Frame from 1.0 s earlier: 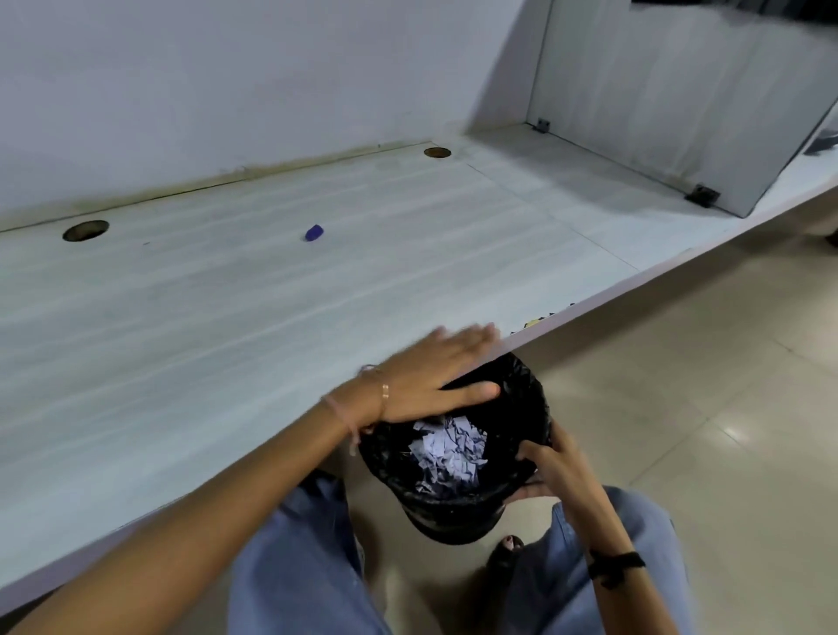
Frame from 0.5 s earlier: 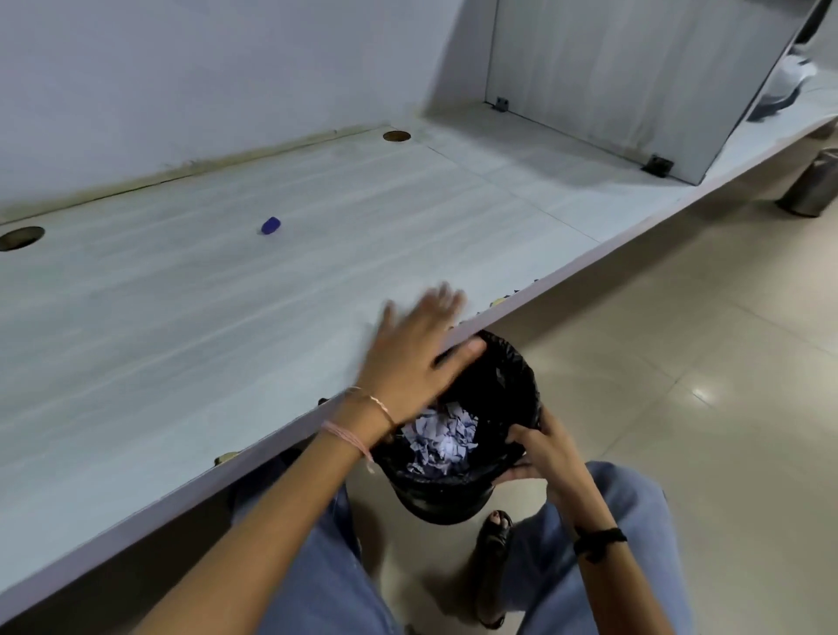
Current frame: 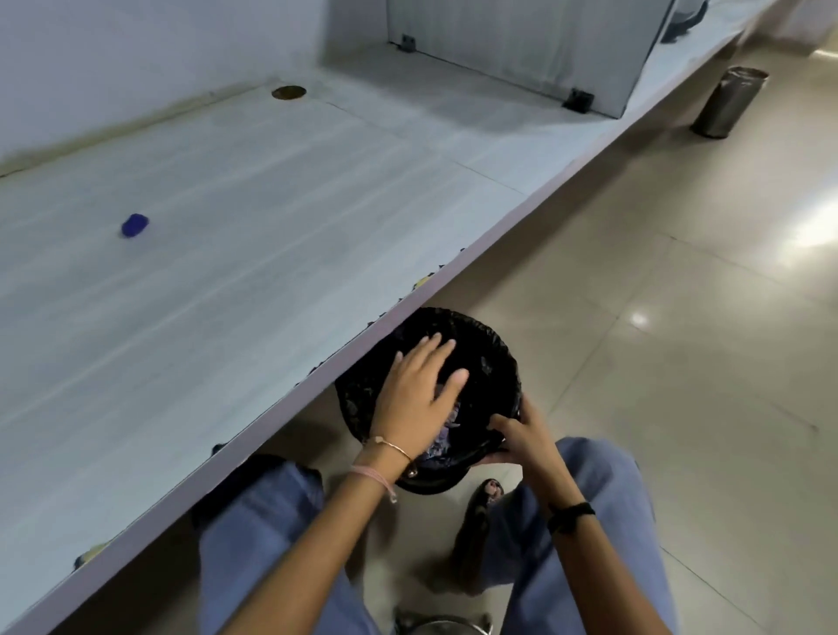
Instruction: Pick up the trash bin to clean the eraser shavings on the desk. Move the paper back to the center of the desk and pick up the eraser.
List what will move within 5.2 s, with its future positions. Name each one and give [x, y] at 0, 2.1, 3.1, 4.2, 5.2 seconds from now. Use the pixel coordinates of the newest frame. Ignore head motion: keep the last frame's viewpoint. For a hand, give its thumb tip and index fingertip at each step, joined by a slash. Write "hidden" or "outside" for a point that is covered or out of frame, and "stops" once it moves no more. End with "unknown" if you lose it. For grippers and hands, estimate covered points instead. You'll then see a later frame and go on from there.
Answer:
black trash bin with liner: [429, 399] [472, 387] stops
white sheet of paper: hidden hidden outside outside [103, 337]
left hand: [466, 367]/[455, 337] [526, 333]/[517, 338] [80, 308]/[93, 293] [22, 430]/[24, 434] [62, 372]/[16, 340]
right hand: [489, 423]/[488, 387] [545, 311]/[532, 315] [125, 293]/[118, 294] outside [142, 231]/[122, 214]

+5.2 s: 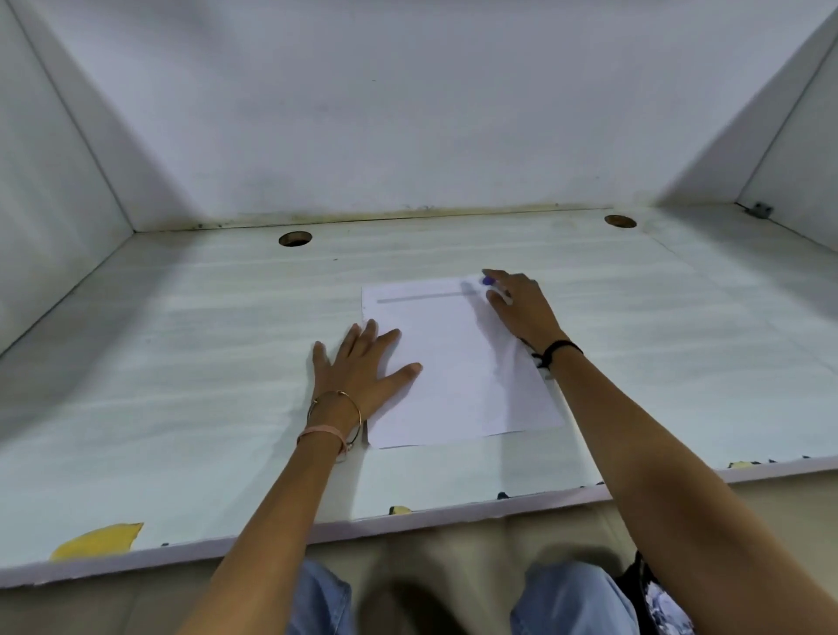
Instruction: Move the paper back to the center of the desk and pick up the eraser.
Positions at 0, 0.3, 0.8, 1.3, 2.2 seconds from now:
small blue eraser: [488, 280] [492, 272] [528, 311] [527, 316] [537, 317]
left hand: [413, 364]/[395, 328] [410, 360]/[392, 324] [409, 359]/[391, 324] [404, 363]/[377, 321] [404, 359]/[381, 325]
right hand: [492, 293]/[485, 276] [499, 282]/[496, 302] [540, 318]/[543, 332] [521, 334]/[520, 321] [522, 331]/[524, 321]

